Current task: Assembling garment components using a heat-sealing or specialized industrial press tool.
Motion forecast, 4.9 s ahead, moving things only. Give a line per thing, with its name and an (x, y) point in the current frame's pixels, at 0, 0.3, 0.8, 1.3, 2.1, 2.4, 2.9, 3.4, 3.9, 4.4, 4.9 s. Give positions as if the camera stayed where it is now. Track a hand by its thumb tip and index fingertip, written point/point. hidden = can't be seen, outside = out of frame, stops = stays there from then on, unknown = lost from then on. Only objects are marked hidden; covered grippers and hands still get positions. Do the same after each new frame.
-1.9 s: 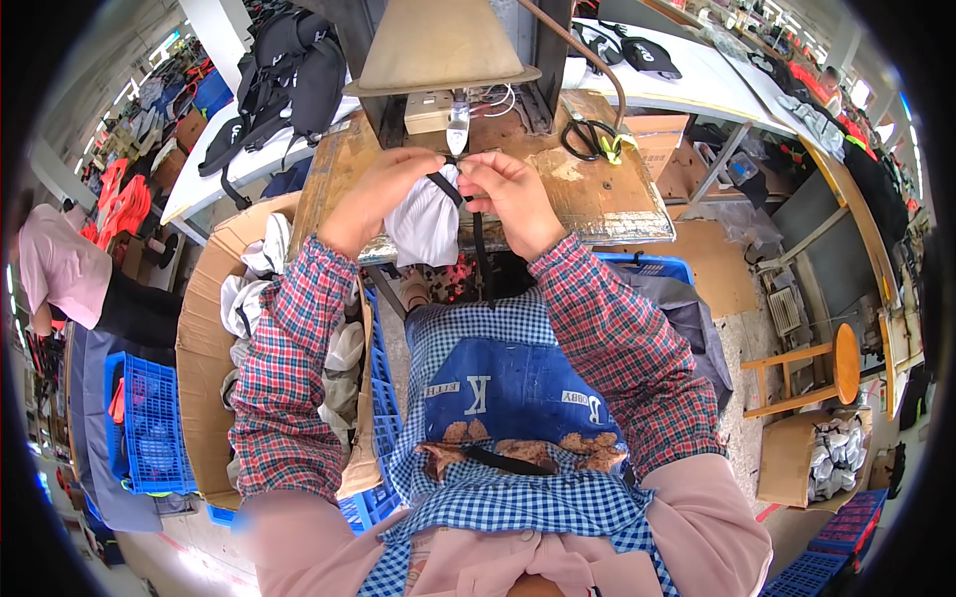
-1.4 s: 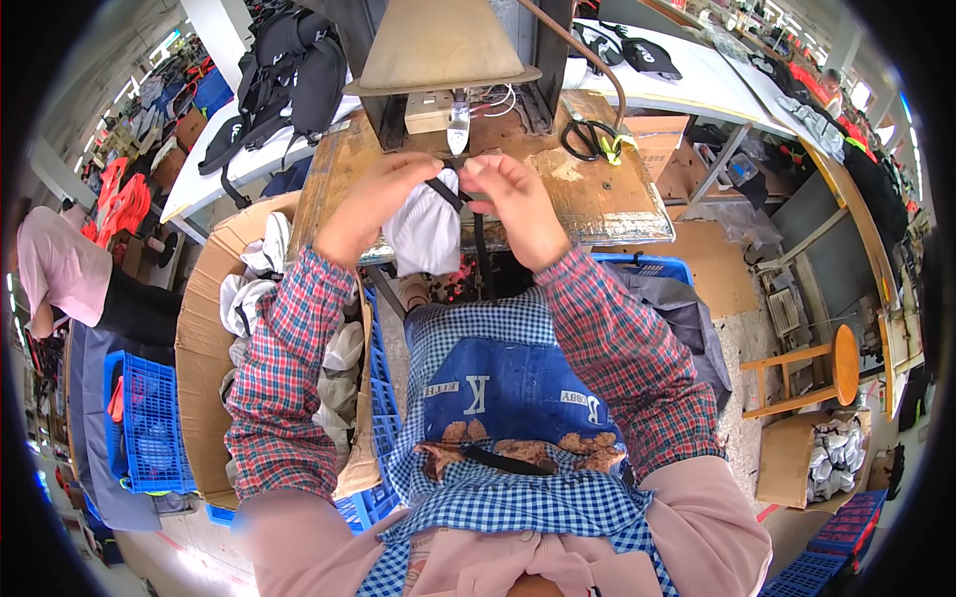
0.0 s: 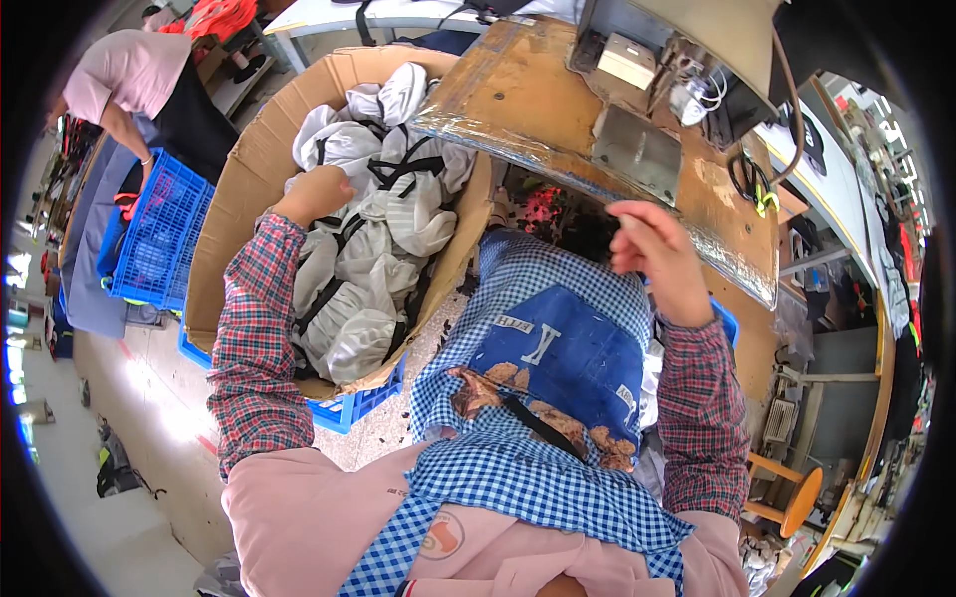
white fabric pouch with black strap: hidden (317, 275) (303, 244) (439, 218) (573, 357) (588, 407) (642, 394) (591, 318) (533, 288) (539, 301) (523, 285)
left hand: (352, 194)/(339, 190) (341, 243)/(317, 252) (333, 160)/(330, 161) (538, 309)/(543, 301) (578, 298)/(576, 261) (595, 385)/(609, 343) (622, 379)/(634, 317) (601, 298)/(583, 272) (550, 277)/(527, 241) (557, 288)/(542, 261) (541, 270)/(520, 243)
right hand: (630, 221)/(613, 214) (655, 254)/(638, 249) (654, 266)/(637, 259) (549, 261)/(518, 267) (628, 271)/(606, 271) (672, 257)/(652, 248) (728, 228)/(735, 212) (655, 297)/(654, 265) (584, 197)/(565, 208) (609, 227)/(592, 205) (588, 200)/(567, 200)

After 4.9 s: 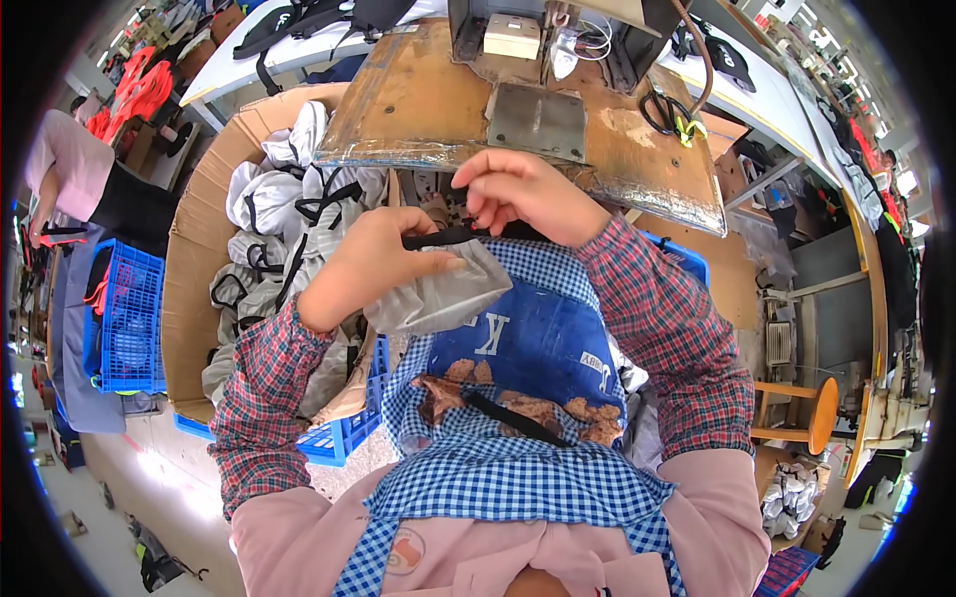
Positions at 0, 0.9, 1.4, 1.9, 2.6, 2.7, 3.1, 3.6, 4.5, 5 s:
white fabric pouch with black strap: (439, 285) (464, 305) (460, 309) (472, 221) (484, 110) (487, 109) (489, 108) (478, 112) (475, 181) (518, 207)
left hand: (450, 266)/(429, 246) (479, 266)/(488, 248) (501, 274)/(503, 264) (494, 176)/(503, 176) (496, 105)/(516, 89) (496, 104)/(519, 88) (502, 105)/(521, 92) (502, 90)/(513, 94) (511, 146)/(528, 146) (531, 217)/(537, 170)
right hand: (479, 185)/(460, 192) (532, 244)/(527, 233) (557, 266)/(533, 241) (572, 186)/(574, 183) (575, 99)/(571, 105) (576, 97)/(572, 104) (578, 95)/(574, 100) (582, 92)/(580, 101) (565, 142)/(550, 158) (536, 190)/(528, 206)

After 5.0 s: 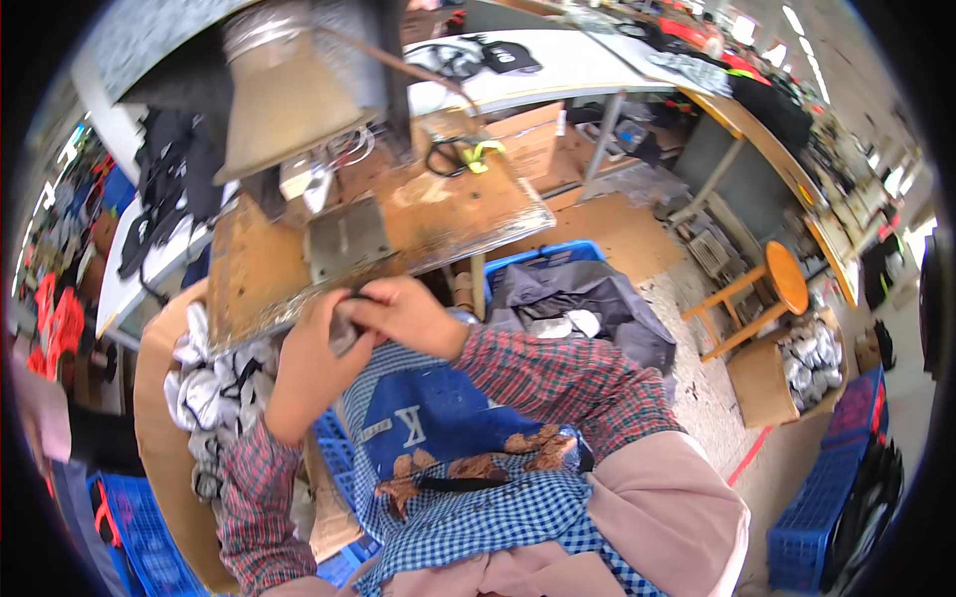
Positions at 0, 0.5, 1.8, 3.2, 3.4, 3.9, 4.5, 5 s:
white fabric pouch with black strap: (344, 328) (353, 368) (328, 280) (331, 273) (329, 284) (381, 356) (582, 321) hidden
left hand: (355, 331)/(341, 292) (330, 331)/(336, 315) (307, 234)/(314, 229) (306, 228)/(312, 223) (302, 237)/(309, 230) (350, 303)/(366, 297) (282, 385)/(279, 361) (234, 432)/(227, 425)
right hand: (347, 308)/(355, 320) (354, 311)/(353, 327) (337, 216)/(332, 223) (340, 201)/(332, 211) (345, 213)/(338, 223) (384, 358)/(375, 294) (611, 308)/(624, 307) (541, 303)/(540, 292)

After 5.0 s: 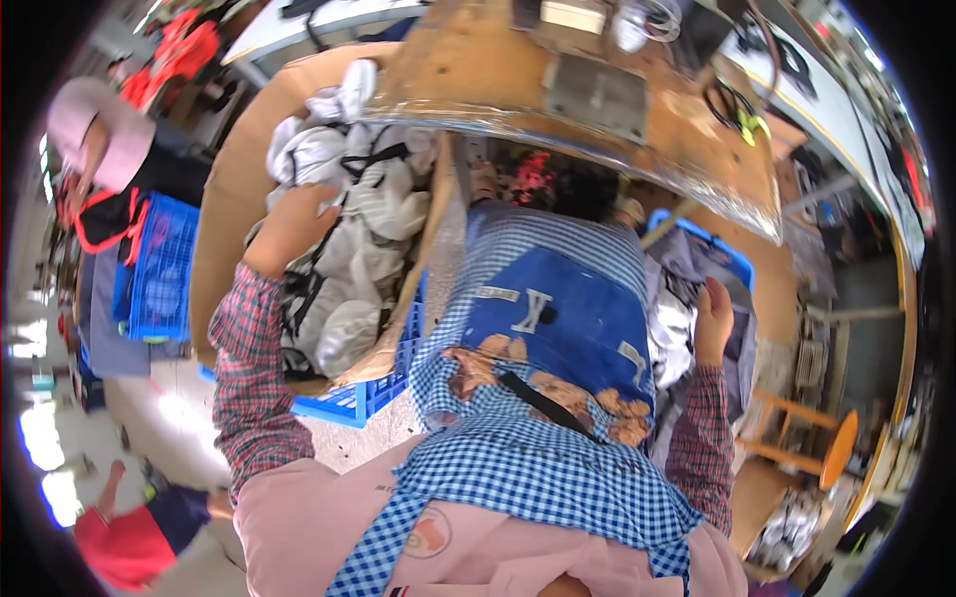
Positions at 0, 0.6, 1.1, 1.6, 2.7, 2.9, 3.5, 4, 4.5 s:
white fabric pouch with black strap: hidden (361, 246) (367, 250) (322, 188) (536, 281) (519, 314) (571, 306) (520, 326) (532, 335)
left hand: (334, 209)/(329, 197) (336, 253)/(319, 260) (350, 240)/(339, 240) (280, 182)/(272, 187) (500, 276)/(491, 260) (510, 275)/(490, 269) (528, 287)/(531, 283) (535, 263)/(525, 292) (555, 265)/(553, 298)
right hand: (704, 291)/(708, 280) (624, 214)/(621, 201) (634, 223)/(630, 211) (620, 215)/(616, 205) (560, 233)/(538, 206) (519, 314)/(522, 216) (585, 253)/(581, 244) (590, 288)/(569, 228) (582, 291)/(579, 270)

